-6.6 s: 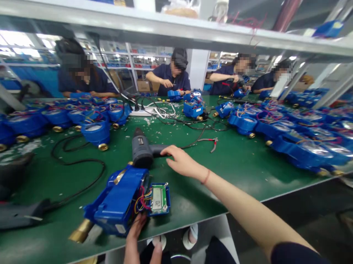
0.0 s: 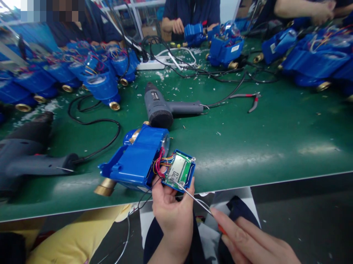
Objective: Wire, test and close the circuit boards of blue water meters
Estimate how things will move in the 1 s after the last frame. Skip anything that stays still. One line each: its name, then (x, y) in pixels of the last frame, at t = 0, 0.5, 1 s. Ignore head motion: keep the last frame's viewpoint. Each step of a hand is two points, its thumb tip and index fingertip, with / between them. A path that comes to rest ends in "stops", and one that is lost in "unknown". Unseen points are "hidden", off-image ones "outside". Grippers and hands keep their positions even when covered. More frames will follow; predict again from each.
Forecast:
orange-handled screwdriver: hidden (180, 177) (178, 157)

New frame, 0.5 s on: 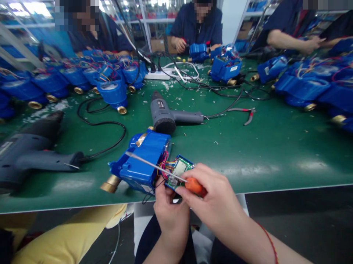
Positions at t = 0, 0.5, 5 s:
orange-handled screwdriver: (179, 179) (180, 160) hidden
right hand: (184, 186)/(185, 189) (197, 166)/(192, 165) unknown

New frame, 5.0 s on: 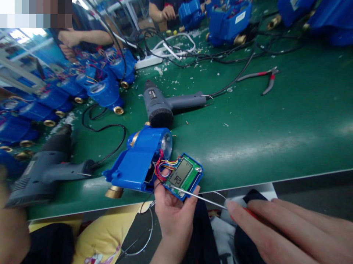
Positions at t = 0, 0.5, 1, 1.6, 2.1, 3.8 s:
blue water meter with brass fittings: (140, 161) (139, 161) (147, 162) (150, 161) (153, 159) (144, 161)
LCD circuit board in blue tray: (184, 176) (184, 176) (186, 198) (183, 203) (190, 197) (176, 195)
orange-handled screwdriver: hidden (227, 207) (218, 198) (206, 187) (210, 185) (195, 186)
left hand: (196, 184)/(165, 170) (197, 184)/(168, 171) (199, 214)/(171, 187) (189, 220)/(167, 192) (196, 213)/(175, 187) (180, 210)/(163, 186)

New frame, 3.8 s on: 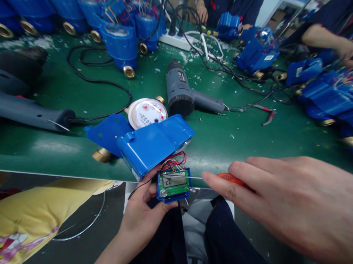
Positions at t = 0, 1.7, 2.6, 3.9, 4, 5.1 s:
orange-handled screwdriver: (218, 178) (218, 172) (213, 159) (209, 163) (209, 165) (193, 168)
left hand: (176, 199)/(160, 171) (174, 198)/(171, 186) (175, 196)/(171, 177) (176, 197)/(168, 171) (176, 197)/(168, 171) (175, 196)/(165, 171)
right hand: (228, 191)/(214, 185) (245, 180)/(214, 181) (238, 169)/(201, 168) (243, 175)/(212, 182) (242, 180)/(216, 184) (235, 184)/(203, 177)

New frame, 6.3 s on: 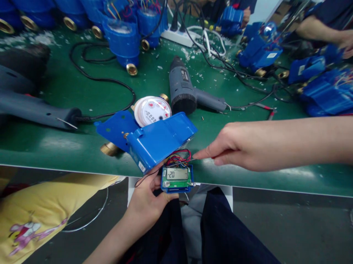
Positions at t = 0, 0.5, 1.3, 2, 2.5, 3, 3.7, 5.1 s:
LCD circuit board in blue tray: (177, 177) (176, 177) (176, 177) (176, 177) (175, 177) (176, 178) (175, 176) (193, 171)
orange-handled screwdriver: (194, 158) (192, 162) (191, 146) (202, 137) (206, 137) (211, 138) (215, 141) (261, 140)
left hand: (182, 190)/(174, 166) (182, 191)/(168, 160) (182, 191)/(167, 160) (184, 190)/(166, 160) (183, 190)/(165, 160) (181, 191)/(167, 162) (181, 191)/(161, 160) unknown
right hand: (215, 161)/(192, 170) (221, 171)/(198, 164) (214, 136)/(185, 147) (203, 132)/(188, 140) (203, 131)/(186, 138) (201, 131)/(192, 140) (208, 134)/(191, 143) (199, 157)/(195, 166)

